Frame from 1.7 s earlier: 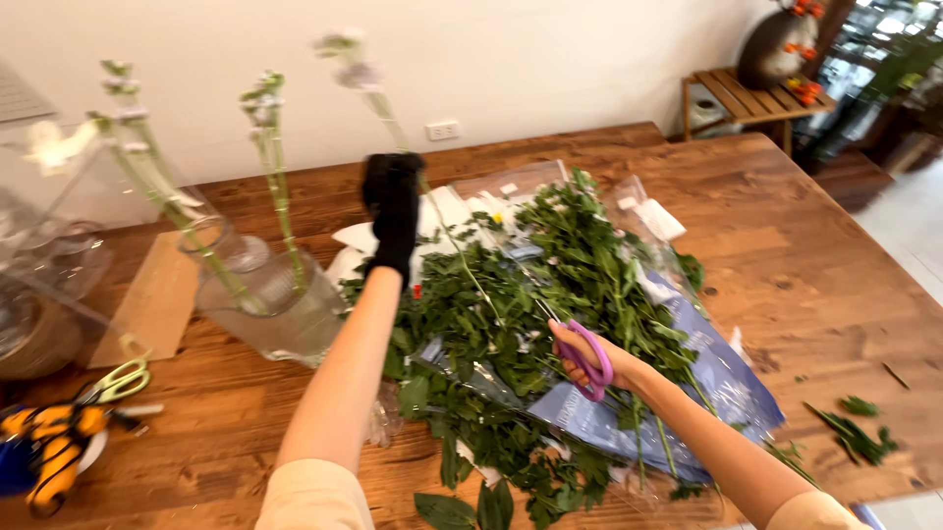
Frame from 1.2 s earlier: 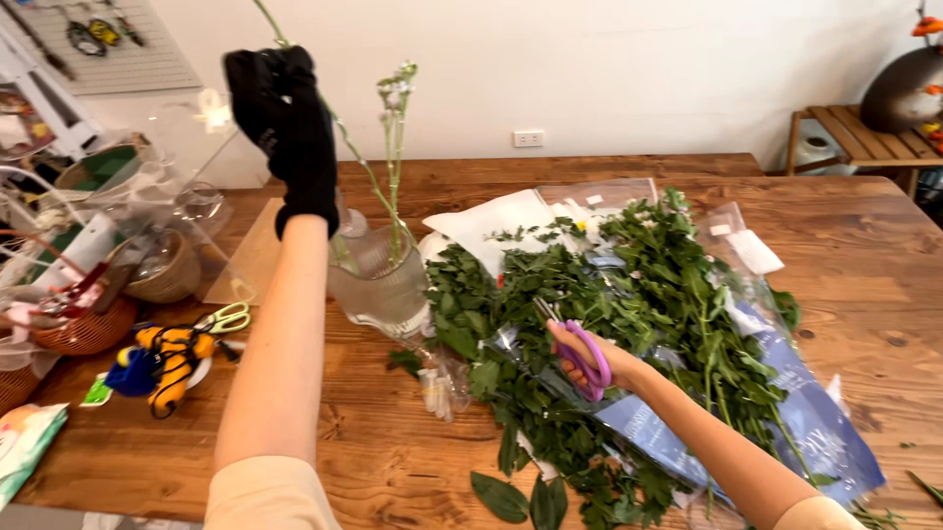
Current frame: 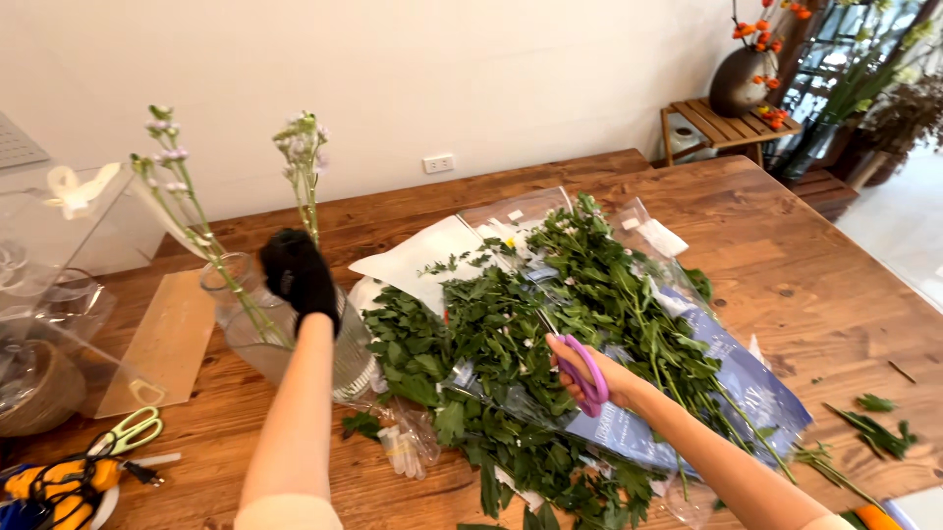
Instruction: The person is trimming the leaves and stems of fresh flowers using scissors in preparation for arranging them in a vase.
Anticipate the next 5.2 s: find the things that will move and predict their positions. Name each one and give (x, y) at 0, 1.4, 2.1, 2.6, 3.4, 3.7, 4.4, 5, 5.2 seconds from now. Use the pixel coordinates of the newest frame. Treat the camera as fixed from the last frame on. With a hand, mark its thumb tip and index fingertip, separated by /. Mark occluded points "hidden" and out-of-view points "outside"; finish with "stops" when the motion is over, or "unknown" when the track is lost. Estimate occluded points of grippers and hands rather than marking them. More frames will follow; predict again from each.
purple-handled scissors: (572, 361) (710, 372) (713, 323) (660, 392) (657, 391) (646, 397) (639, 388) (671, 396) (664, 396)
leafy flower stem with pale buds: hidden (622, 296) (535, 269) (522, 296) (518, 302) (515, 305) (512, 308) (498, 307) (504, 304)
left hand: (288, 233)/(291, 237) (633, 296)/(613, 300) (526, 276)/(519, 256) (517, 300)/(515, 294) (519, 308)/(511, 290) (514, 310)/(506, 293) (503, 313)/(499, 300) (482, 329)/(495, 316) (495, 319)/(499, 308)
right hand: (548, 338)/(550, 365) (694, 373)/(701, 378) (687, 310)/(689, 335) (631, 390)/(646, 402) (635, 387)/(636, 401) (621, 385)/(631, 413) (608, 376)/(622, 406) (643, 386)/(651, 412) (637, 389)/(647, 413)

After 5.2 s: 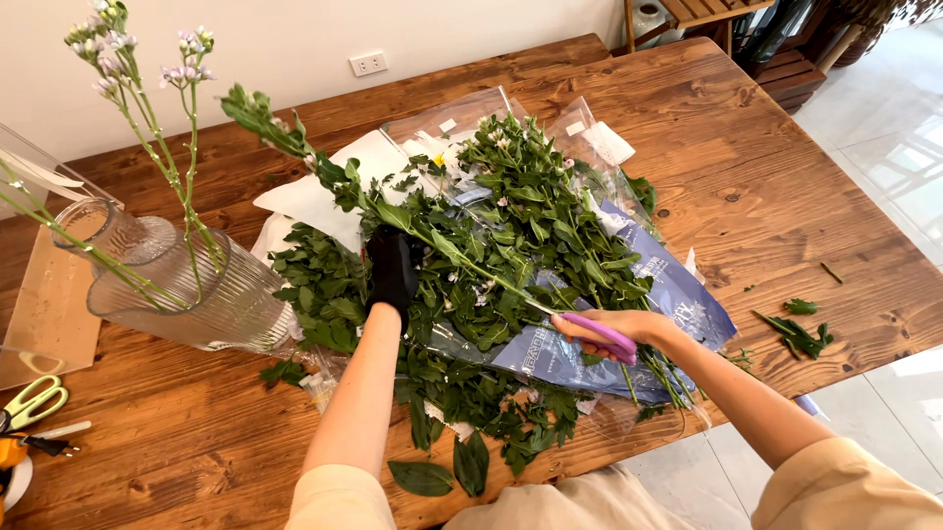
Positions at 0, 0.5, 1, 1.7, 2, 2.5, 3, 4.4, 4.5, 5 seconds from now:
purple-handled scissors: (585, 327) (589, 327) (590, 329) (583, 331) (565, 311) (540, 305) (564, 307) (525, 294) stops
leafy flower stem with pale buds: (420, 237) (418, 247) (427, 243) (429, 243) (436, 228) (439, 229) (445, 222) (465, 227) (465, 226) (470, 235)
left hand: (410, 255)/(415, 241) (394, 227)/(398, 240) (406, 226)/(412, 239) (403, 229)/(415, 239) (430, 227)/(429, 221) (441, 230)/(437, 221) (441, 240)/(435, 215) (452, 236)/(469, 213) (452, 236)/(467, 213) (462, 231)/(474, 229)
right hand: (556, 323)/(569, 344) (554, 316)/(567, 343) (562, 300)/(568, 344) (561, 322)/(567, 346) (541, 303)/(547, 323) (506, 319)/(542, 312) (537, 277)/(543, 324) (499, 271)/(504, 296) (499, 271)/(504, 296) (491, 273)/(500, 301)

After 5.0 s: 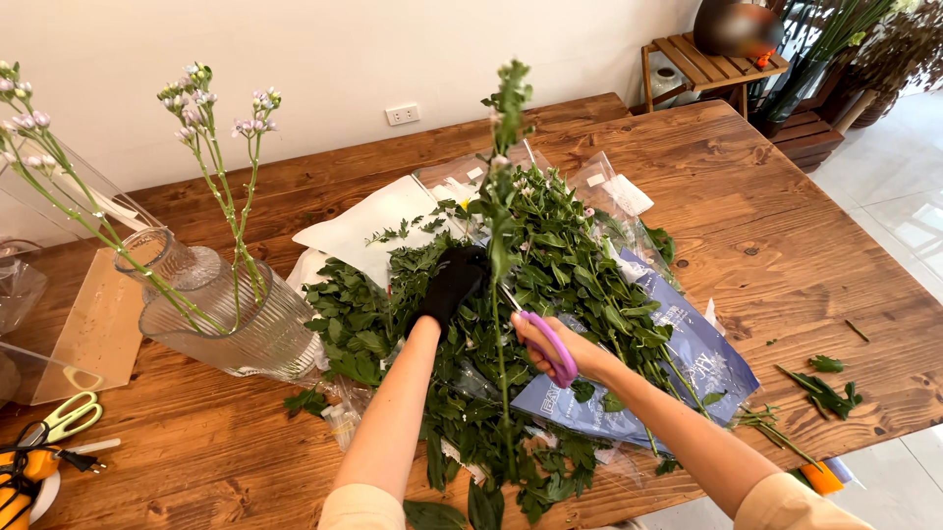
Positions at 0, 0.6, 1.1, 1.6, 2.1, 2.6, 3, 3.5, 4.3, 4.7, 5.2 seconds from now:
purple-handled scissors: (541, 339) (545, 359) (521, 350) (533, 338) (529, 346) (544, 324) (544, 324) (553, 318) (524, 341) (524, 341) (544, 325)
leafy flower stem with pale buds: (495, 280) (476, 313) (476, 301) (479, 301) (480, 303) (476, 308) (478, 306) (480, 307) (484, 306) (485, 311) (477, 309)
left hand: (487, 275)/(498, 274) (480, 334)/(463, 338) (480, 311)/(474, 318) (482, 307)/(475, 318) (483, 308)/(476, 321) (481, 307)/(475, 314) (482, 308)/(477, 313) (489, 314)/(477, 324) (490, 309)/(479, 313) (491, 315)/(481, 317) (477, 311)/(470, 314)
right hand: (514, 317)/(521, 345) (531, 327)/(526, 361) (528, 308)/(494, 351) (551, 288)/(505, 330) (522, 305)/(504, 344) (512, 336)/(556, 325) (514, 335)/(557, 325) (544, 334)/(558, 324) (542, 295)/(502, 332) (534, 298)/(505, 334) (514, 335)/(556, 325)

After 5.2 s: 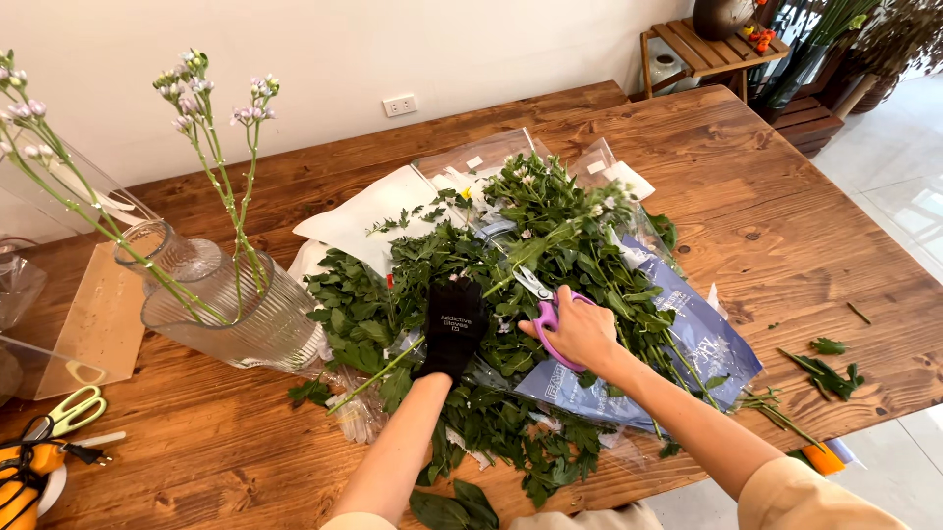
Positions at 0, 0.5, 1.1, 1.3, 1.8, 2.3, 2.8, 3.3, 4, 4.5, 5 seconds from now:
purple-handled scissors: (550, 312) (550, 311) (554, 312) (566, 299) (590, 305) (579, 348) (541, 343) (537, 323) (554, 310) (562, 307) (563, 308)
leafy flower stem with pale buds: (482, 297) (487, 301) (481, 306) (478, 308) (502, 325) (522, 298) (506, 265) (501, 271) (491, 282) (483, 304) (481, 299)
left hand: (482, 299)/(475, 302) (489, 307)/(482, 306) (484, 310)/(473, 312) (479, 311)/(473, 317) (471, 371)/(454, 360) (531, 299)/(518, 313) (509, 273)/(504, 276) (507, 282)/(504, 288) (503, 283)/(500, 291) (505, 288)/(502, 296) (503, 286)/(496, 291)
right hand: (520, 323)/(561, 312) (531, 333)/(559, 315) (542, 324)/(552, 317) (540, 310)/(561, 303) (563, 291)/(578, 310) (570, 323)/(563, 349) (530, 327)/(517, 349) (558, 278)/(509, 314) (522, 318)/(557, 312) (534, 324)/(570, 307) (540, 325)/(570, 307)

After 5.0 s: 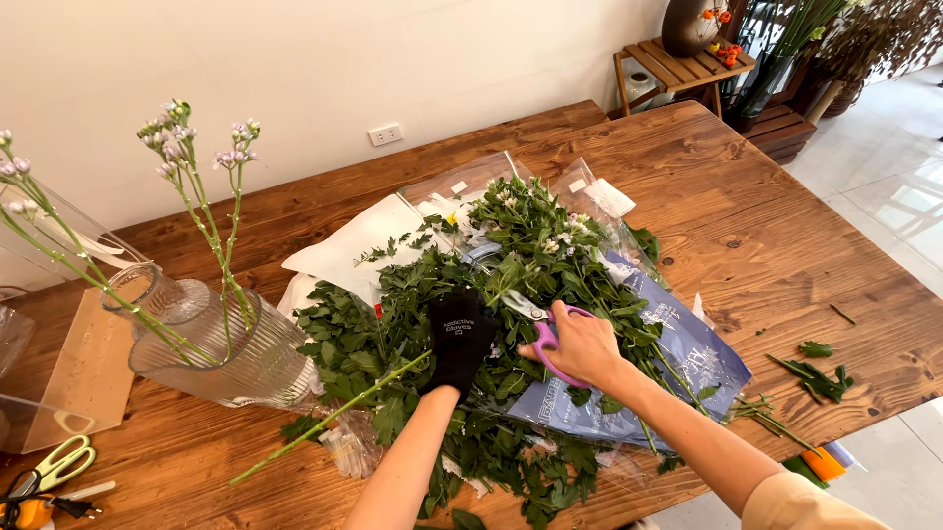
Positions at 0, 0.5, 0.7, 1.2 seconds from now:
purple-handled scissors: (547, 330) (544, 332) (544, 331) (548, 311)
leafy flower stem with pale buds: (466, 325) (467, 324) (467, 323) (471, 306)
right hand: (525, 347)/(554, 328) (509, 347)/(553, 330) (521, 347)/(554, 327) (522, 313)/(535, 328)

